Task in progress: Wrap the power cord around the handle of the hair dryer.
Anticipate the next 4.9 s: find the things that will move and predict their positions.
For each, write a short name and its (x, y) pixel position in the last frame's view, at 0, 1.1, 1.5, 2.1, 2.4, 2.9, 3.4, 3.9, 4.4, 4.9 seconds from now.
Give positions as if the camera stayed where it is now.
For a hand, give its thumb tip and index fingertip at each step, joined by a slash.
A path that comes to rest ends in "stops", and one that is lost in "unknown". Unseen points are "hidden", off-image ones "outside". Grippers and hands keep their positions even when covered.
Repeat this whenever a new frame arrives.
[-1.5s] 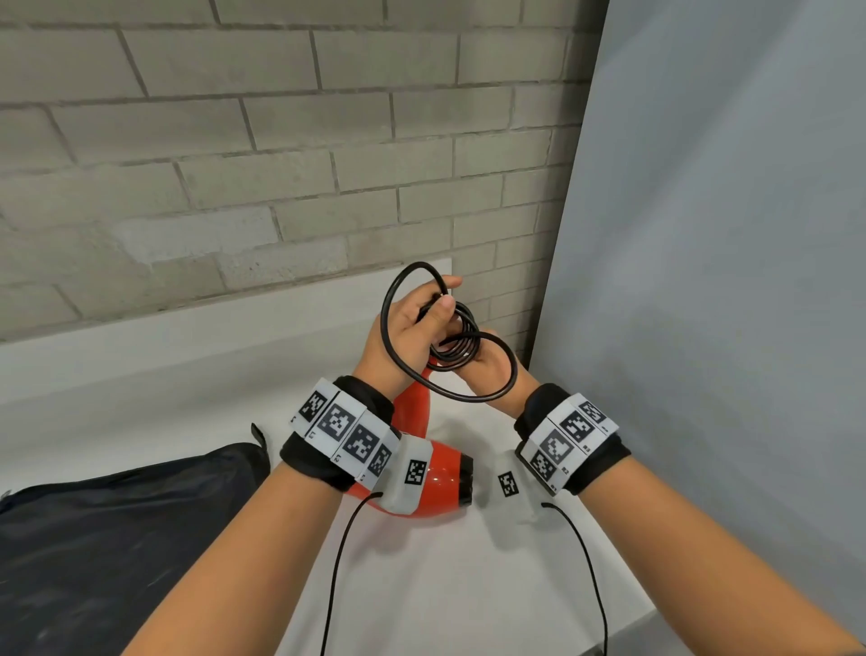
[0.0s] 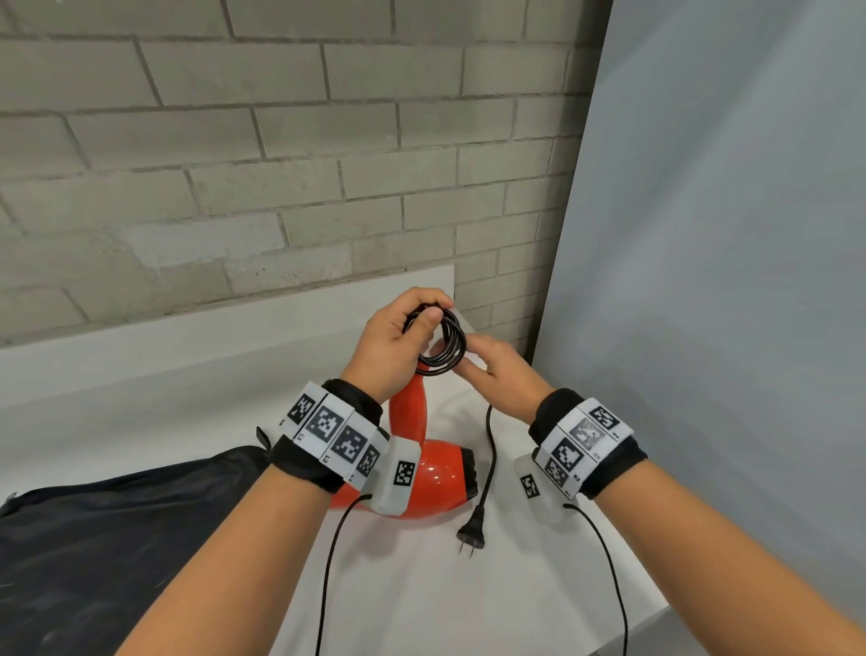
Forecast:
black power cord: (440, 342) (441, 341) (444, 339) (448, 329) (448, 329) (447, 332) (450, 327) (449, 332) (443, 331) (454, 331)
left hand: (437, 306)/(452, 302) (441, 302)/(447, 292) (456, 318)/(462, 292) (442, 306)/(446, 284) (448, 301)/(451, 284) (451, 302)/(451, 285) (445, 298)/(453, 287) (440, 298)/(453, 288) (439, 297)/(453, 288) (446, 299)/(461, 284)
right hand: (449, 355)/(431, 345) (457, 313)/(441, 315) (468, 275)/(456, 279) (497, 306)/(467, 281) (511, 363)/(501, 338) (508, 521)/(499, 498) (528, 378)/(522, 388) (476, 335)/(486, 349) (458, 329)/(467, 339) (449, 326)/(461, 311)

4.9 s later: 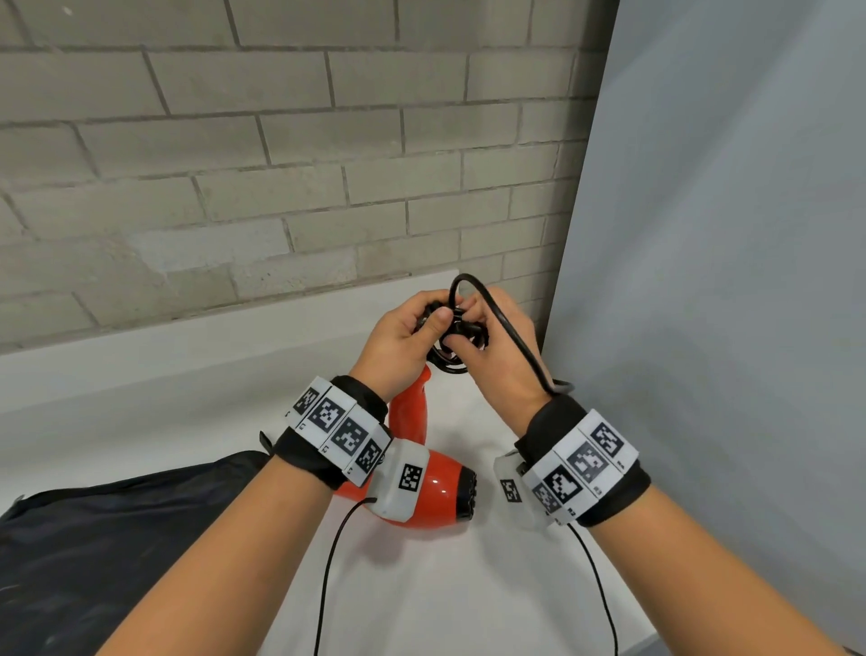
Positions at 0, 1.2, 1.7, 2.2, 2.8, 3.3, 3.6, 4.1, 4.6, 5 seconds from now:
black power cord: (455, 338) (442, 337) (452, 341) (444, 338) (443, 344) (441, 347) (434, 348) stops
left hand: (447, 306)/(462, 291) (435, 307)/(447, 294) (442, 308)/(457, 298) (426, 302)/(446, 307) (427, 307)/(450, 302) (433, 309)/(449, 316) (442, 327)/(449, 319) (431, 320)/(453, 316) (427, 316)/(445, 314) (425, 311)/(443, 315)
right hand: (450, 334)/(462, 318) (451, 357)/(440, 321) (493, 361)/(482, 337) (499, 382)/(494, 384) (451, 374)/(450, 381) (432, 361)/(422, 353) (466, 315)/(451, 315) (478, 295)/(461, 307) (509, 473)/(477, 459) (485, 480)/(476, 475)

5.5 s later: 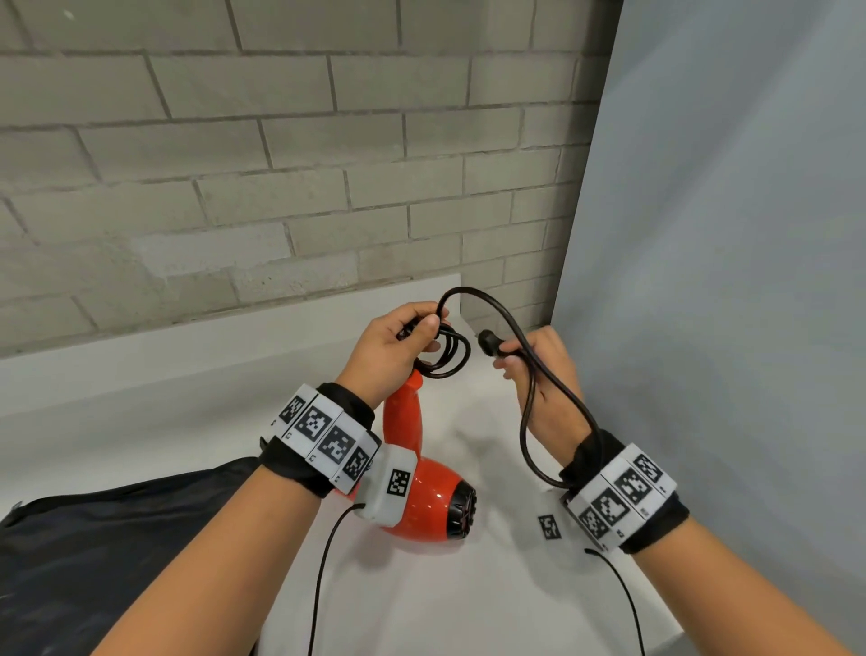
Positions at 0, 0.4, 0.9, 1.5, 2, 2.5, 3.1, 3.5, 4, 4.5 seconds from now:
left hand: (433, 314)/(449, 308) (428, 301)/(445, 295) (428, 301)/(447, 295) (434, 306)/(454, 291) (453, 320)/(471, 304) (417, 309)/(434, 308) (427, 302)/(451, 282) (434, 306)/(459, 291) (434, 312)/(455, 319) (445, 325)/(460, 318)
right hand: (500, 347)/(496, 355) (468, 354)/(465, 348) (445, 353)/(453, 358) (432, 334)/(442, 300) (457, 340)/(443, 324) (498, 381)/(487, 390) (448, 373)/(436, 370) (445, 373)/(428, 373) (442, 379)/(426, 366) (485, 315)/(475, 322)

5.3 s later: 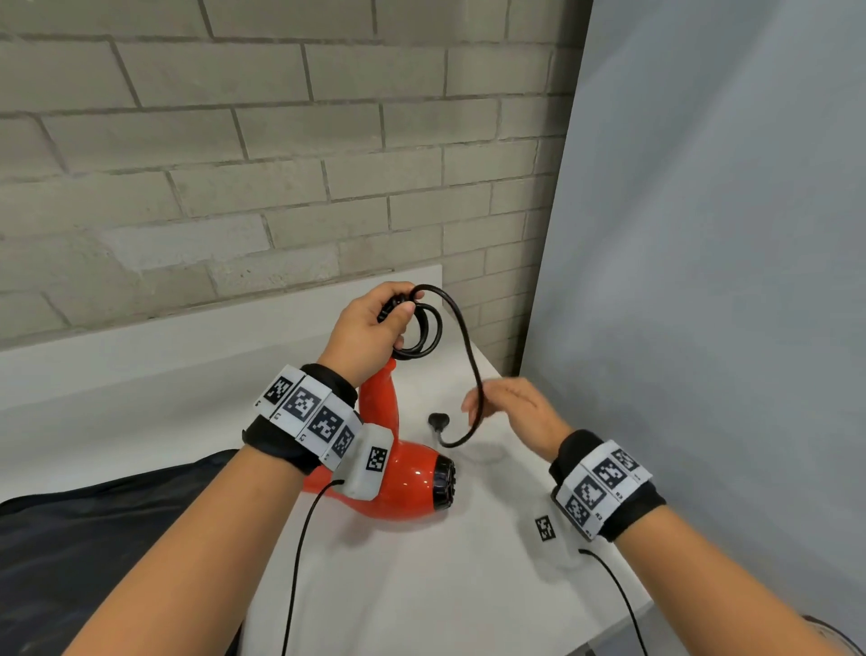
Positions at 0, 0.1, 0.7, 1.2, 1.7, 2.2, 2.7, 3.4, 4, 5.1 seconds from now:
red hair dryer: (401, 468) (401, 468) (404, 464) (412, 463) (415, 462) (415, 468) (418, 469) (413, 472) (406, 473) (404, 471)
black power cord: (417, 327) (417, 328) (427, 330) (431, 321) (434, 322) (438, 322) (445, 330) (439, 334) (430, 344) (430, 335)
left hand: (407, 302)/(421, 291) (409, 302)/(425, 293) (418, 303)/(436, 296) (424, 297)/(439, 286) (424, 290)/(440, 284) (427, 290)/(445, 282) (429, 298)/(445, 293) (426, 299)/(447, 290) (421, 302)/(439, 311) (440, 319)/(448, 309)
right hand: (483, 391)/(460, 407) (493, 440)/(448, 433) (469, 409)/(459, 416) (532, 307)/(532, 306) (451, 322)/(451, 329) (430, 337)/(446, 340) (434, 340)/(432, 320) (424, 355)/(407, 346) (451, 357)/(444, 376) (457, 286)/(449, 298)

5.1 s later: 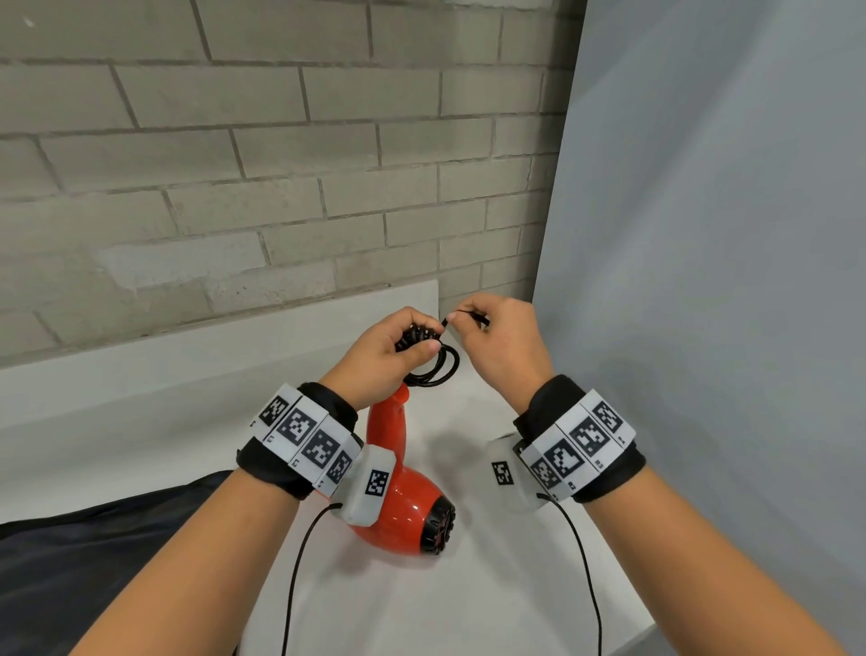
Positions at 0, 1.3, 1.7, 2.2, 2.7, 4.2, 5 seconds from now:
black power cord: (428, 354) (404, 336) (427, 345) (426, 346) (427, 354) (416, 350) (418, 348)
left hand: (438, 338)/(446, 328) (386, 302)/(399, 300) (422, 311)/(436, 317) (407, 310)/(426, 298) (420, 321)/(438, 321) (410, 321)/(420, 318) (409, 312)/(425, 312)
right hand: (454, 305)/(447, 316) (469, 347)/(480, 337) (425, 350)/(437, 345) (466, 398)/(455, 412) (425, 394)/(408, 378) (500, 401)/(493, 407) (426, 357)/(435, 357)

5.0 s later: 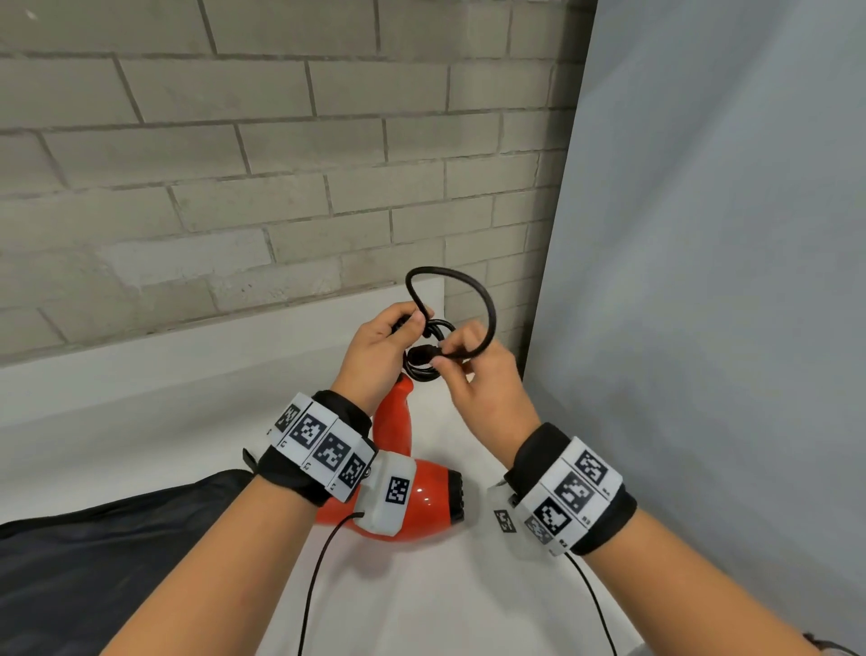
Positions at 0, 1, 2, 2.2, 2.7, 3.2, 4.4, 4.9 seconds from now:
black power cord: (428, 348) (441, 355) (439, 349) (437, 349) (419, 334) (428, 342) (439, 353) (447, 354)
left hand: (419, 311)/(435, 312) (438, 325)/(454, 321) (450, 345)/(455, 306) (444, 342)/(452, 316) (417, 314)/(420, 303) (420, 310)/(431, 310) (451, 332)/(457, 317) (458, 344)/(462, 321)
right hand: (436, 357)/(445, 357) (444, 412)/(428, 384) (473, 297)/(453, 310) (463, 316)/(439, 317) (489, 415)/(489, 418) (441, 339)/(454, 340) (483, 385)/(456, 372) (491, 299)/(481, 316)

